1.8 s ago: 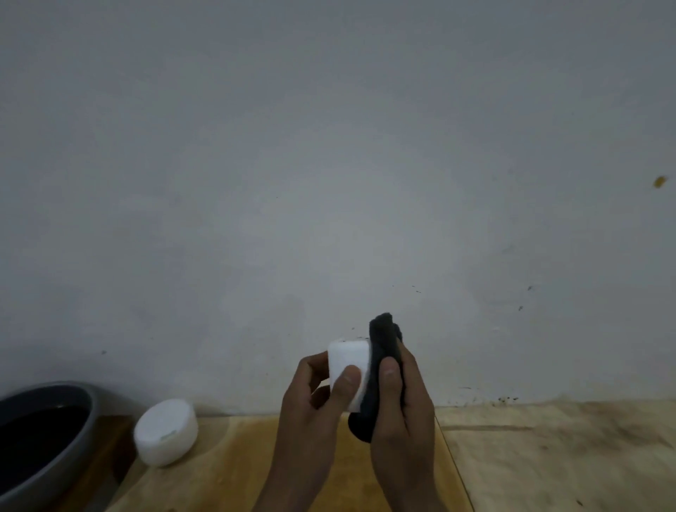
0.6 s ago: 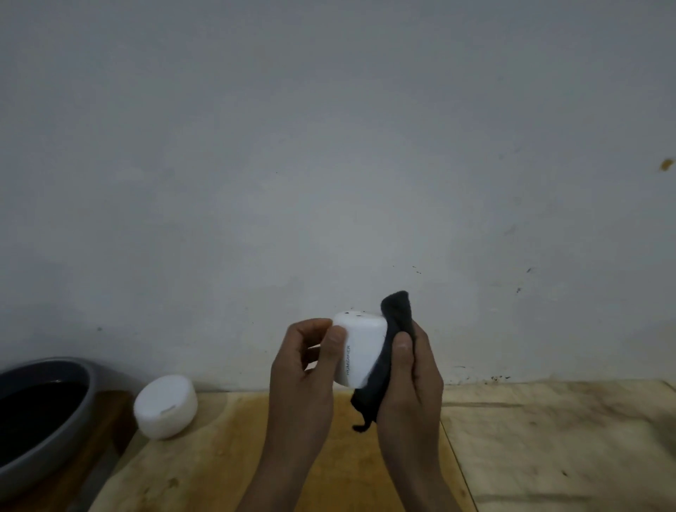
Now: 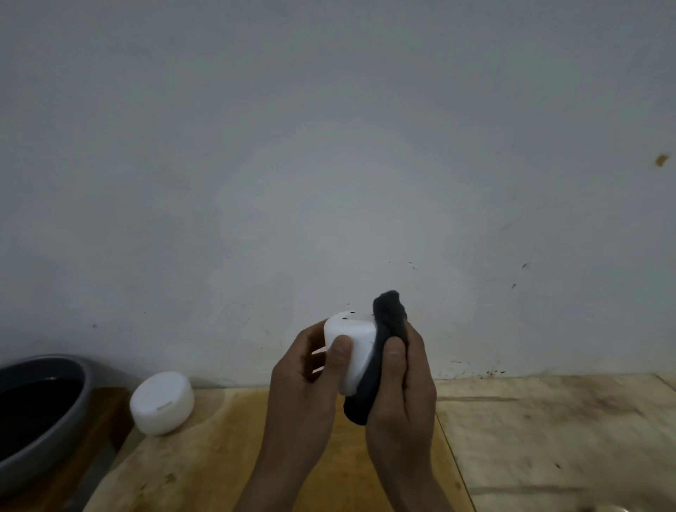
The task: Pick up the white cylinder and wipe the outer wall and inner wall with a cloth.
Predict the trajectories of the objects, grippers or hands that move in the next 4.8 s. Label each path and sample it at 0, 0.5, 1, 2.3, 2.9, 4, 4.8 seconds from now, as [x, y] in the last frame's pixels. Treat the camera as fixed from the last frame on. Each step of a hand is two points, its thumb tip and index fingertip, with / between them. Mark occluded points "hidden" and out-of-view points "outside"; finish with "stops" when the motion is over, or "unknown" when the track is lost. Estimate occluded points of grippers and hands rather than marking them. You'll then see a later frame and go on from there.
white cylindrical cover: [351, 348] [347, 353] [346, 353] [334, 370] [341, 376] [330, 355] [330, 353]
dark grey cloth: [380, 354] [379, 355] [373, 354] [369, 371] [374, 370] [356, 364] [355, 365]
left hand: [340, 343]/[346, 322] [337, 332]/[344, 325] [331, 343]/[341, 328] [361, 392]/[340, 338] [361, 402]/[346, 340] [332, 346]/[346, 345] [328, 347]/[336, 350]
right hand: [393, 340]/[387, 298] [394, 330]/[376, 307] [388, 324]/[361, 319] [369, 337]/[346, 336] [374, 342]/[354, 334] [368, 345]/[345, 326] [339, 401]/[315, 352]

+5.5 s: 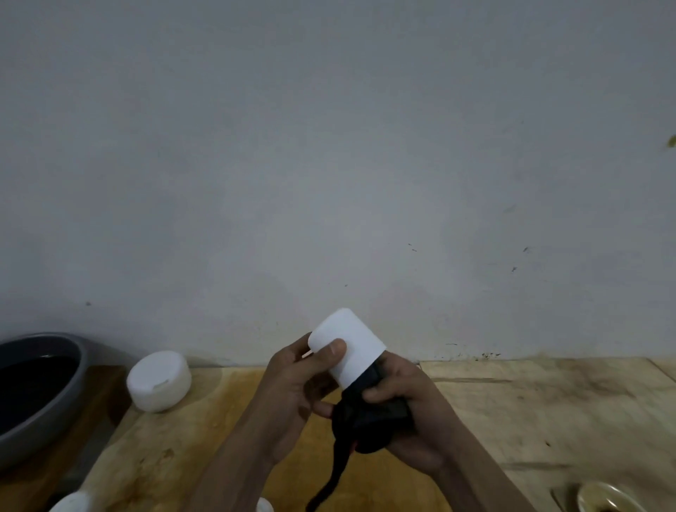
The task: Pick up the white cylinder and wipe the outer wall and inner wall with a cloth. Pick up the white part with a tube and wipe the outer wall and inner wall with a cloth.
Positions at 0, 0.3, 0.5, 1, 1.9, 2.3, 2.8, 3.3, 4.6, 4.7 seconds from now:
white cylindrical cover: [346, 346] [343, 342] [352, 329] [344, 340] [374, 390] [372, 433] [361, 472] [335, 491] [331, 500] [331, 500]
dark grey cloth: [367, 414] [361, 380] [367, 379] [363, 405] [390, 429] [396, 443] [378, 490] [397, 496] [391, 491] [394, 476]
white round base with tube: [264, 506] [264, 506] [264, 506] [264, 506] [264, 506] [264, 506] [264, 506] [264, 506] [268, 499] [270, 482]
left hand: [344, 343]/[347, 338] [342, 337]/[342, 335] [336, 323]/[344, 321] [326, 337]/[331, 326] [360, 367]/[359, 358] [363, 411]/[361, 410] [351, 449]/[353, 456] [347, 485]/[309, 466] [285, 508]/[255, 496] [288, 494]/[255, 474]
right hand: [356, 401]/[326, 346] [364, 384]/[322, 351] [361, 369]/[334, 338] [351, 386]/[330, 361] [383, 433]/[346, 406] [399, 474]/[348, 426] outside/[354, 490] outside/[383, 478] outside/[384, 473] [398, 498]/[386, 460]

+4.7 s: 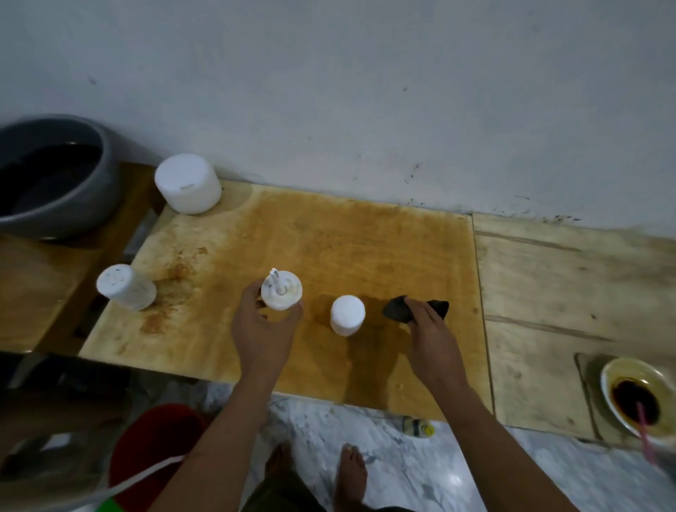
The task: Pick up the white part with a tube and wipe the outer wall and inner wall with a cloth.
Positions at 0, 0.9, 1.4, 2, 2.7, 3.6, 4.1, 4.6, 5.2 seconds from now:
dark grey cloth: [413, 309] [264, 253] [326, 208] [330, 190] [348, 125] [373, 138] [424, 106] [434, 107] [401, 151]
white round base with tube: [281, 289] [48, 70] hidden hidden hidden hidden hidden hidden hidden
left hand: [302, 302]/[271, 280] [245, 219]/[248, 100] [298, 226]/[304, 100] unknown
right hand: [412, 327]/[408, 295] [292, 246]/[220, 114] [289, 212]/[316, 107] [298, 198]/[352, 97] [332, 137]/[361, 8] [358, 166]/[390, 31] [397, 129]/outside [408, 130]/outside [390, 158]/[407, 15]

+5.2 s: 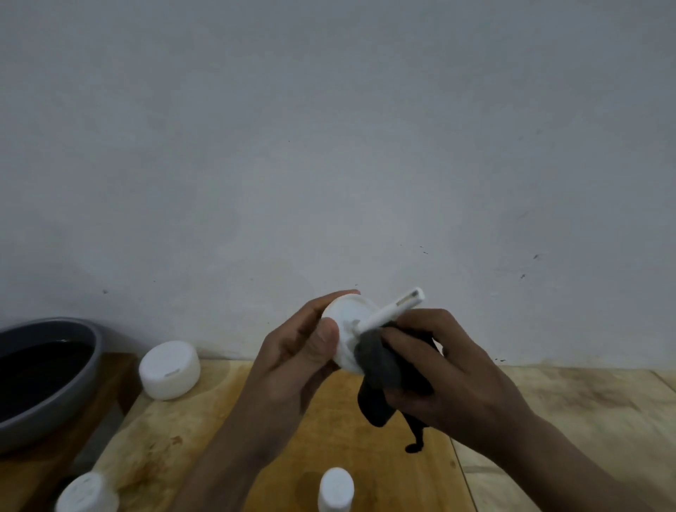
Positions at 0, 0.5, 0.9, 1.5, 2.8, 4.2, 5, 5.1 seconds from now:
dark grey cloth: [384, 372] [382, 362] [368, 366] [392, 358] [389, 355] [412, 330] [416, 312] [434, 307]
white round base with tube: [351, 329] [341, 331] [352, 315] [366, 311] [358, 312] [339, 328] [322, 334] [313, 320]
left hand: [336, 315]/[361, 295] [321, 306]/[358, 309] [339, 311]/[370, 310] [364, 309]/[375, 297] [338, 295]/[366, 281] [340, 328]/[344, 293] [312, 302]/[357, 336] [297, 296]/[339, 321]
right hand: [378, 372]/[378, 323] [383, 358]/[352, 316] [366, 364]/[368, 322] [382, 355]/[394, 315] [378, 353]/[384, 310] [403, 308]/[407, 298] [414, 297]/[414, 266] [429, 275]/[426, 250]

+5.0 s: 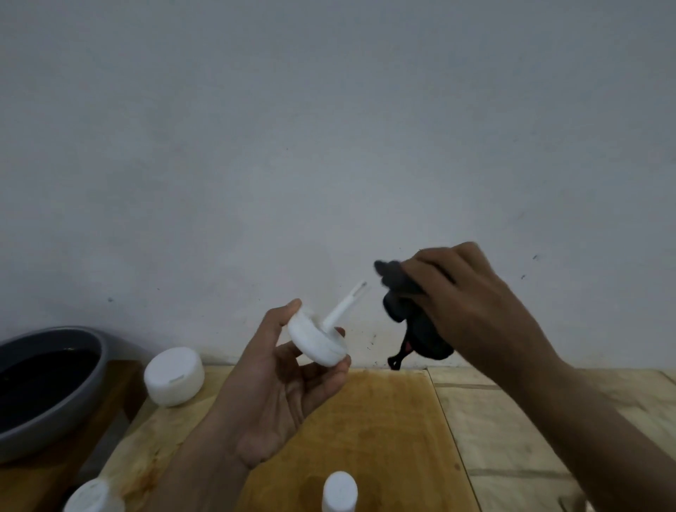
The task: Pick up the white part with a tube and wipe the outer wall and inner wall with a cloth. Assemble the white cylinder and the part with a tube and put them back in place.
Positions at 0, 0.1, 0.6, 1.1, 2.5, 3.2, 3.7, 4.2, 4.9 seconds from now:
dark grey cloth: [411, 314] [428, 308] [374, 336] [351, 356] [388, 394] [369, 398] [344, 439] outside [398, 493]
white round base with tube: [318, 336] [310, 322] [342, 319] [331, 305] [356, 350] [344, 328] [341, 399] [290, 475] [291, 509]
left hand: [307, 305]/[353, 338] [293, 300]/[336, 324] [344, 302]/[368, 311] [314, 292]/[372, 319] [357, 327]/[381, 328] [325, 318]/[382, 341] [329, 386]/[364, 412] [305, 470]/[287, 474] outside/[271, 498]
right hand: [409, 298]/[407, 268] [421, 276]/[419, 252] [372, 284]/[368, 259] [354, 334]/[352, 305] [382, 331]/[368, 307] [374, 359]/[361, 335] [350, 448]/[329, 424] [385, 465]/[384, 452] [336, 510]/[344, 456]

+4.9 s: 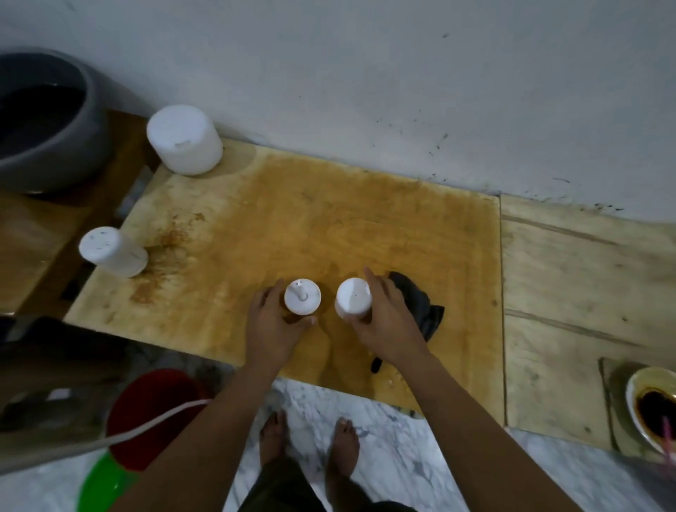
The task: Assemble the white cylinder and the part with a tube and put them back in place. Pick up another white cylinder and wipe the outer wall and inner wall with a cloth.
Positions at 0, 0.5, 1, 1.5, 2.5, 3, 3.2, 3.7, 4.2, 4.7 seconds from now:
white cylindrical cover: [353, 299] [302, 274] [293, 289] [298, 286] [159, 191] [148, 187] stops
white cylinder with dark-speckled top: [113, 251] [113, 251] [113, 251] [113, 251] [113, 251] [113, 251] [113, 251] [113, 251] [163, 258] [309, 287]
left hand: [316, 320]/[283, 282] [304, 314]/[288, 296] [301, 310]/[291, 296] [285, 308]/[282, 290] [178, 222]/[153, 205] [174, 220]/[138, 205] [174, 230]/[154, 216] [109, 279]/[98, 270] [165, 281]/[146, 260] [307, 313]/[297, 282]
right hand: [345, 311]/[366, 266] [301, 293]/[321, 242] [292, 301]/[307, 258] [296, 306]/[319, 258] [182, 186]/[177, 187] [176, 189]/[164, 181] [179, 195]/[176, 181] [161, 238]/[143, 233] [202, 266]/[183, 252] [328, 313]/[325, 286]

